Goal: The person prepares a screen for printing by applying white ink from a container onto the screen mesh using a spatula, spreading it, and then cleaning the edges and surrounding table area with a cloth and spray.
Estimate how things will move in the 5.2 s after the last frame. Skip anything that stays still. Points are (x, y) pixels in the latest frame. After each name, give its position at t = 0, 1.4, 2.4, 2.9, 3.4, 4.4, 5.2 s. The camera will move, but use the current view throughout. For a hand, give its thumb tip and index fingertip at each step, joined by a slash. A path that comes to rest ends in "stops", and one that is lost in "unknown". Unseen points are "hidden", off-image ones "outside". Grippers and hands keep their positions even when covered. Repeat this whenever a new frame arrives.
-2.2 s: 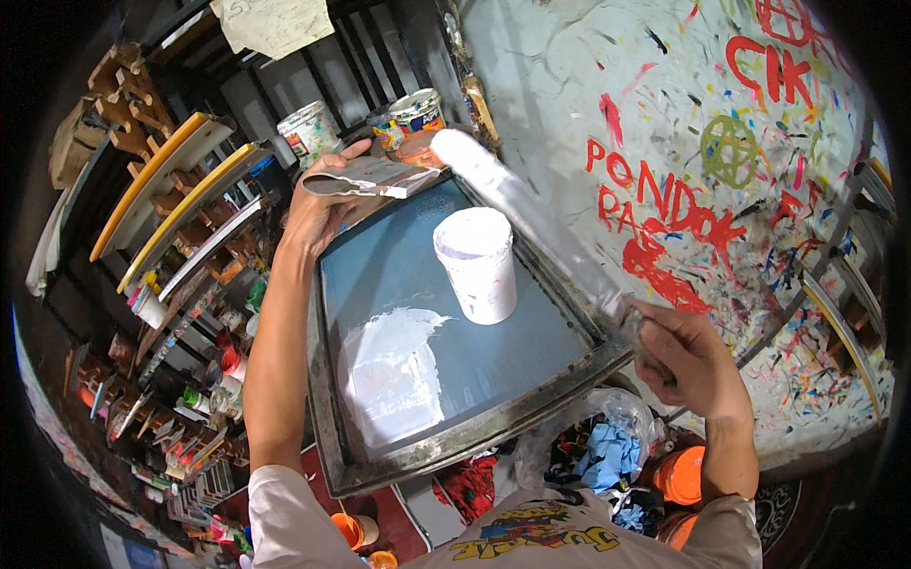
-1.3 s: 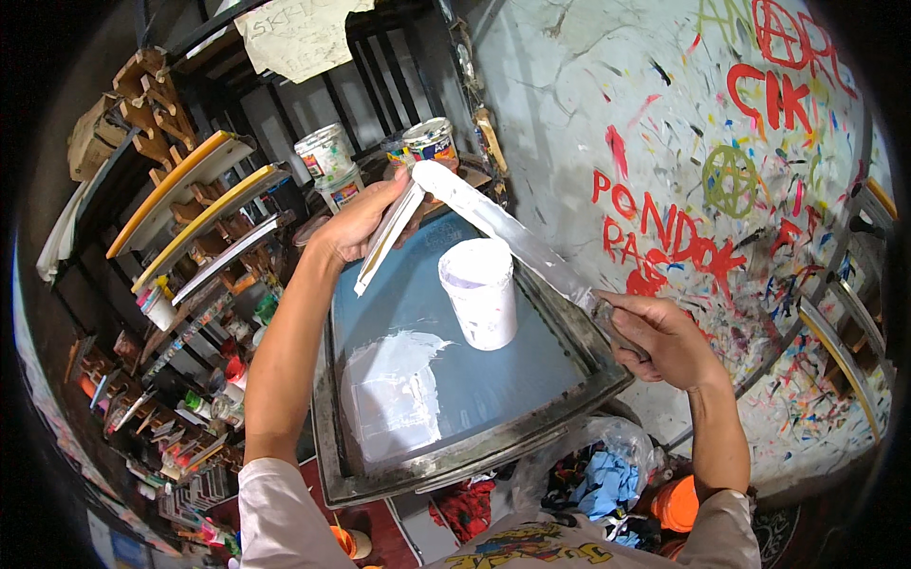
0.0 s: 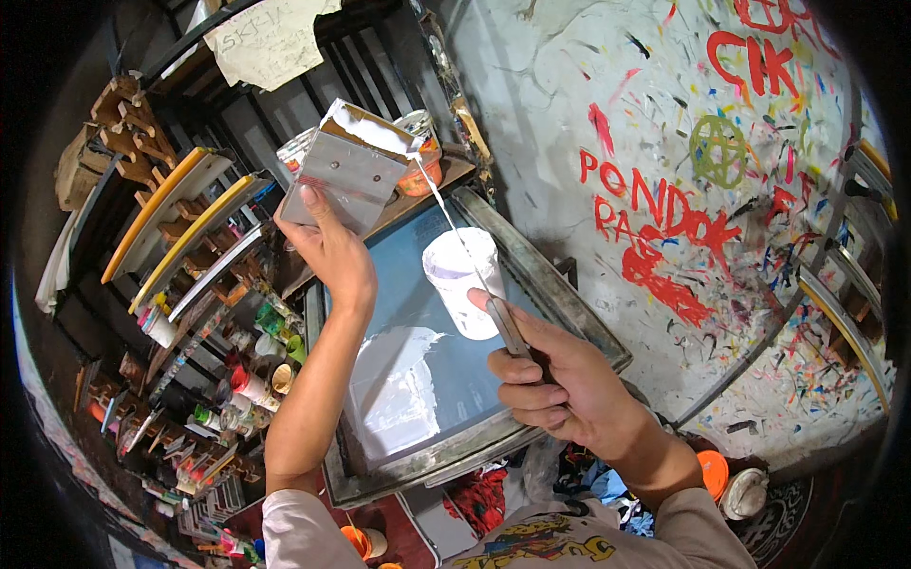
small metal-handled squeegee: (349, 168) (345, 188) (365, 211) (378, 203) (380, 194) (409, 204) (409, 204)
long ink spatula with wooden handle: (474, 267) (482, 258) (536, 219) (535, 218) (517, 235) (540, 282) (544, 291)
left hand: (302, 193)/(304, 186) (300, 206)/(300, 194) (339, 171)/(346, 183) (356, 157)/(362, 175) (362, 149)/(362, 177) (398, 170)/(387, 181) (401, 171)/(391, 180)
right hand: (523, 306)/(475, 301) (529, 301)/(496, 294) (612, 280)/(600, 247) (610, 270)/(597, 237) (594, 277)/(583, 250) (607, 313)/(633, 303) (613, 337)/(602, 329)

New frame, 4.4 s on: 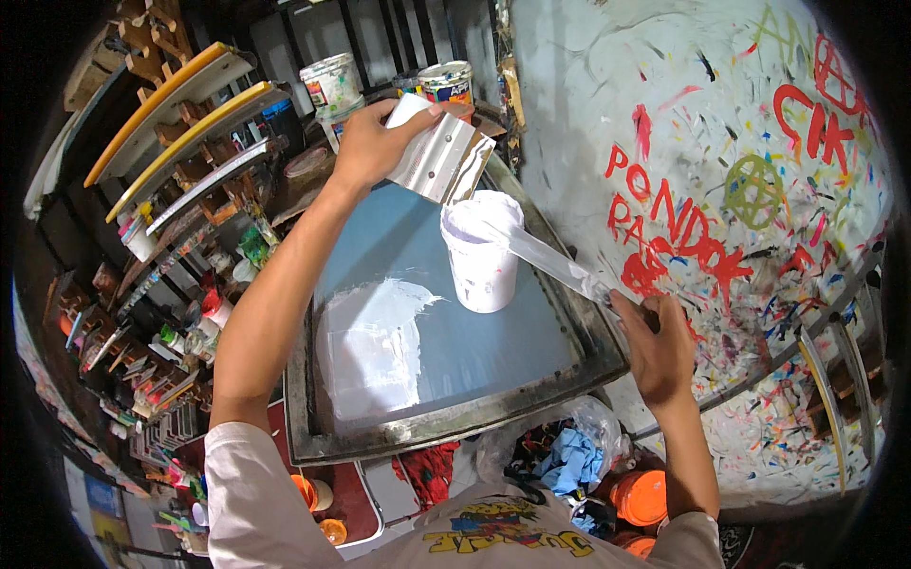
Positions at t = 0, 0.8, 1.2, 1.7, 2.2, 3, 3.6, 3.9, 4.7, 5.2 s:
small metal-handled squeegee: (438, 151) (440, 150) (438, 152) (337, 139) (254, 293) (241, 411) (245, 414) (243, 411) (238, 412) (234, 418)
long ink spatula with wooden handle: (558, 267) (561, 277) (613, 329) (590, 212) (526, 174) (435, 283) (417, 289) (397, 306) (424, 367) (475, 290)
white plastic ink container: (481, 256) (481, 256) (481, 256) (481, 256) (466, 230) (454, 184) stops
left hand: (438, 112)/(419, 122) (442, 113)/(425, 121) (436, 115)/(419, 119) (290, 99)/(307, 104) (199, 299)/(208, 280) (216, 446)/(216, 430) (218, 451)/(219, 429) (218, 456)/(221, 437) (214, 457)/(216, 438) (212, 457)/(213, 444)
right hand: (620, 317)/(645, 314) (622, 344)/(609, 332) (674, 386)/(666, 382) (531, 289)/(554, 256) (477, 269)/(498, 233) (510, 307)/(512, 301) (477, 301)/(459, 284) (459, 304)/(439, 294) (489, 333)/(460, 332) (553, 280)/(530, 273)

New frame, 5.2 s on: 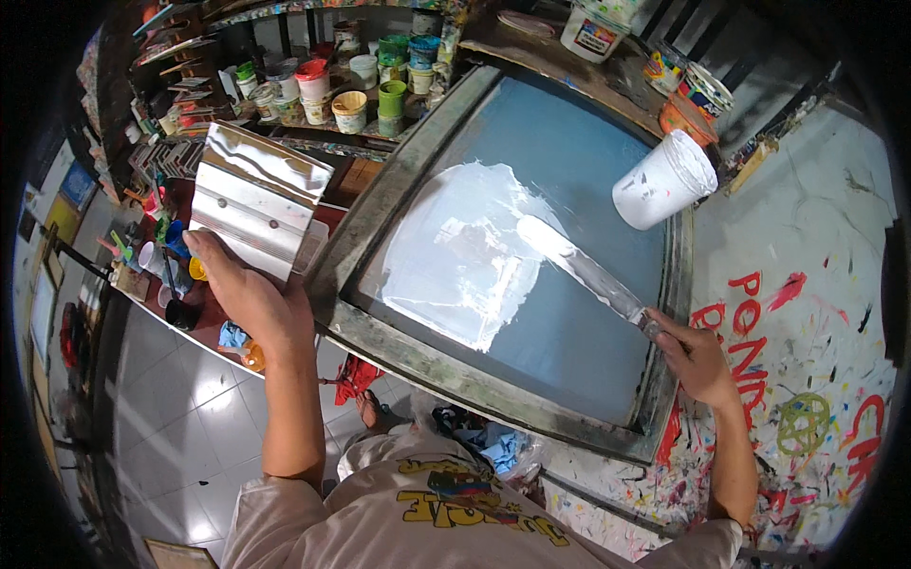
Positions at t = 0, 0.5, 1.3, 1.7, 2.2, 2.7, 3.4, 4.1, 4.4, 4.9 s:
small metal-handled squeegee: (256, 203) (255, 200) (357, 77) (683, 65) (675, 93) (629, 38) (271, 201) (266, 210) (265, 202) (405, 67)
long ink spatula with wooden handle: (598, 280) (561, 331) (688, 247) (741, 233) (718, 262) (630, 299) (540, 291) (504, 291) (552, 332) (711, 220)
left hand: (195, 239)/(207, 215) (196, 238)/(203, 215) (264, 80)/(270, 68) (700, 36)/(657, 18) (693, 67)/(656, 45) outside (197, 236)/(203, 213) (191, 239)/(207, 214) (193, 235)/(204, 213) (327, 43)/(328, 37)
right hand: (664, 340)/(652, 314) (634, 382)/(622, 349) (731, 336)/(714, 309) (747, 321)/(763, 300) (729, 370)/(744, 330) (660, 396)/(675, 351) (612, 353)/(600, 315) (596, 293)/(565, 268) (642, 330)/(619, 313) (747, 314)/(736, 289)

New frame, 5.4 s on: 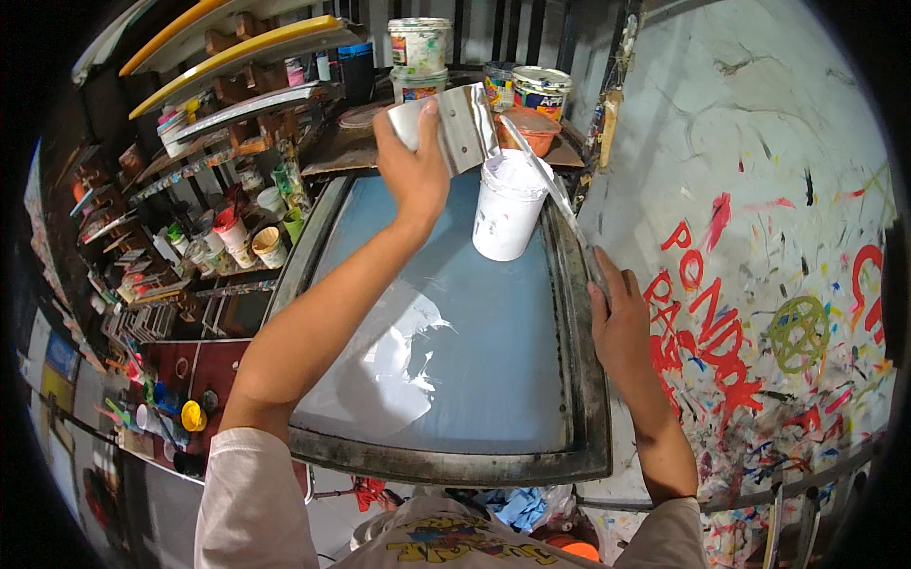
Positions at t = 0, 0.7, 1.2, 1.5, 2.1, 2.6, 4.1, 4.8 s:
small metal-handled squeegee: (448, 131) (412, 127) (243, 288) (223, 323) (219, 322) (209, 325) (202, 362) (203, 362)
long ink spatula with wooden handle: (559, 199) (563, 321) (521, 333) (507, 380) (489, 341) (478, 310) (465, 376) (417, 374)
left hand: (434, 99)/(413, 110) (391, 94)/(371, 104) (191, 293)/(202, 282) (172, 340)/(183, 327) (173, 344)/(181, 329) (163, 351)/(171, 334) (164, 395)/(175, 383) (168, 400)/(177, 383)
right hand: (599, 288)/(604, 250) (648, 405)/(644, 374) (602, 374)/(584, 344) (603, 404)/(577, 380) (578, 374)/(557, 348) (570, 352)/(550, 327) (556, 394)/(528, 372) (509, 380)/(482, 362)

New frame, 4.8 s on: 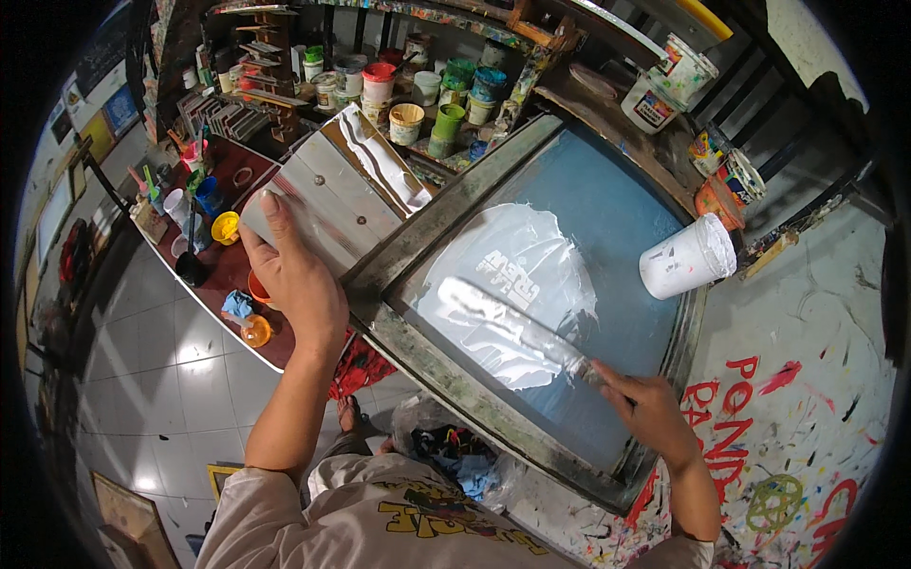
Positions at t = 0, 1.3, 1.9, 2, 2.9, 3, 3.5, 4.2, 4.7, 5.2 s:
small metal-handled squeegee: (336, 188) (692, 170) (712, 165) (732, 167) (207, 237) (207, 253) (210, 281) (216, 144) (235, 124) (256, 129)
long ink spatula with wooden handle: (530, 337) (711, 282) (693, 384) (708, 406) (693, 442) (668, 391) (661, 331) (653, 506) (402, 249) (318, 292)
left hand: (260, 205)/(279, 191) (701, 144)/(672, 127) (721, 123)/(693, 112) (740, 127)/(715, 117) (156, 223)/(194, 208) (158, 246)/(192, 229) (187, 299)/(203, 287) (211, 150)/(207, 138) (223, 124)/(229, 116) (241, 126)/(245, 123)
right hand: (605, 393)/(596, 365) (695, 365)/(717, 348) (677, 475)/(704, 464) (668, 497)/(699, 494) (555, 481)/(561, 446) (507, 461)/(498, 426) (523, 401)/(507, 377) (486, 494)/(479, 446) (281, 298)/(316, 289) (249, 296)/(294, 306)

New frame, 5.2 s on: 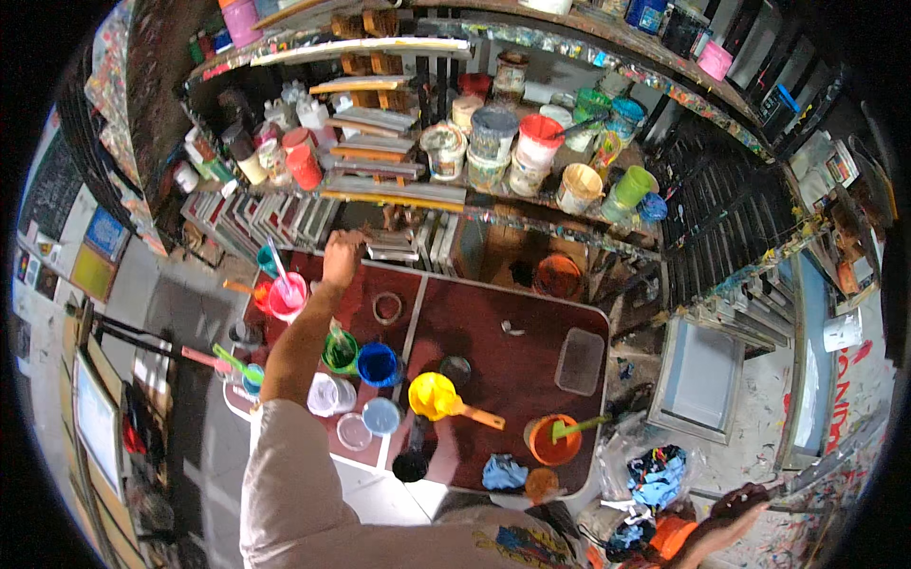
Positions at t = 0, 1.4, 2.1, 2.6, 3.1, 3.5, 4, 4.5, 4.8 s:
small metal-handled squeegee: (389, 246) (352, 201) hidden hidden hidden hidden hidden hidden hidden
long ink spatula with wooden handle: (811, 474) (787, 507) hidden hidden (871, 347) (867, 335) hidden hidden hidden
white plastic ink container: (843, 330) (843, 330) (843, 330) (843, 330) (843, 330) (842, 320) (871, 361) (851, 411) (834, 435)
left hand: (357, 248)/(362, 242) (344, 233)/(343, 218) (467, 379)/(464, 350) (813, 375)/(813, 355) (839, 333)/(831, 261) (833, 333)/(833, 270) (866, 341)/(863, 294) (830, 408)/(832, 336) (824, 411)/(825, 343)
right hand: (766, 501)/(757, 483) (733, 528)/(730, 510) (792, 551)/(797, 530) unknown

